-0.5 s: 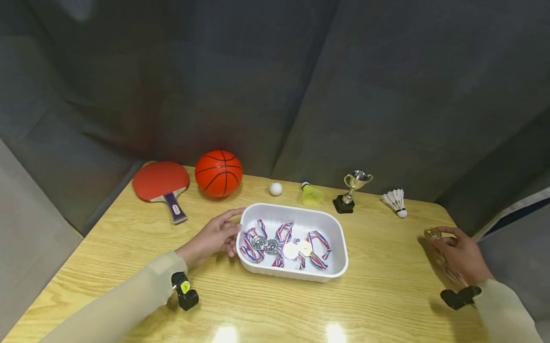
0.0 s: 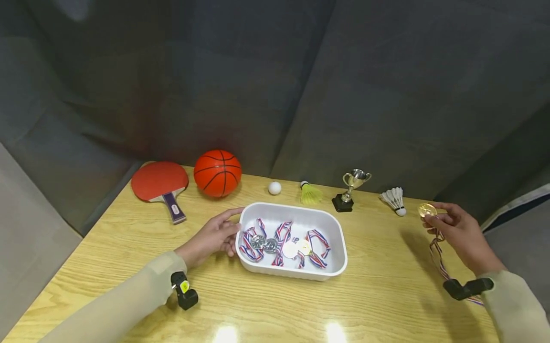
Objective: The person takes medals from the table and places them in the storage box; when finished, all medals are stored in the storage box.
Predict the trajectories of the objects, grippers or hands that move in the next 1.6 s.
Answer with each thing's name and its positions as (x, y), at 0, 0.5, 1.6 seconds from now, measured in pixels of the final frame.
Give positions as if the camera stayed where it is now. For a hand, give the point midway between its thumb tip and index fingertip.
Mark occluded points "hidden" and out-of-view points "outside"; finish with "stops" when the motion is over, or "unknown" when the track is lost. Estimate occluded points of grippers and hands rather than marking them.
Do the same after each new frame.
gold medal with striped ribbon: (427, 212) (417, 187) (417, 89)
right hand: (429, 212) (421, 187) (422, 96)

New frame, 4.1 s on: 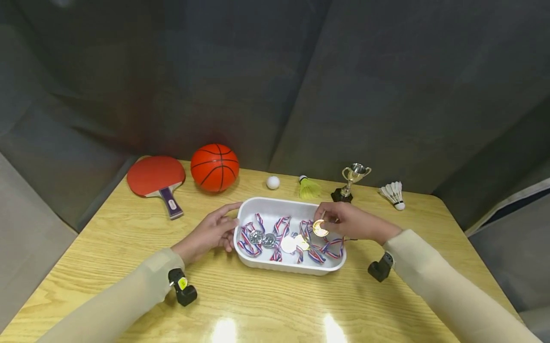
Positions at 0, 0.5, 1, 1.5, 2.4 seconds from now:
gold medal with striped ribbon: (321, 228) (310, 193) (300, 184) (296, 207) (317, 244)
right hand: (325, 224) (319, 192) (311, 182) (307, 205) (321, 239)

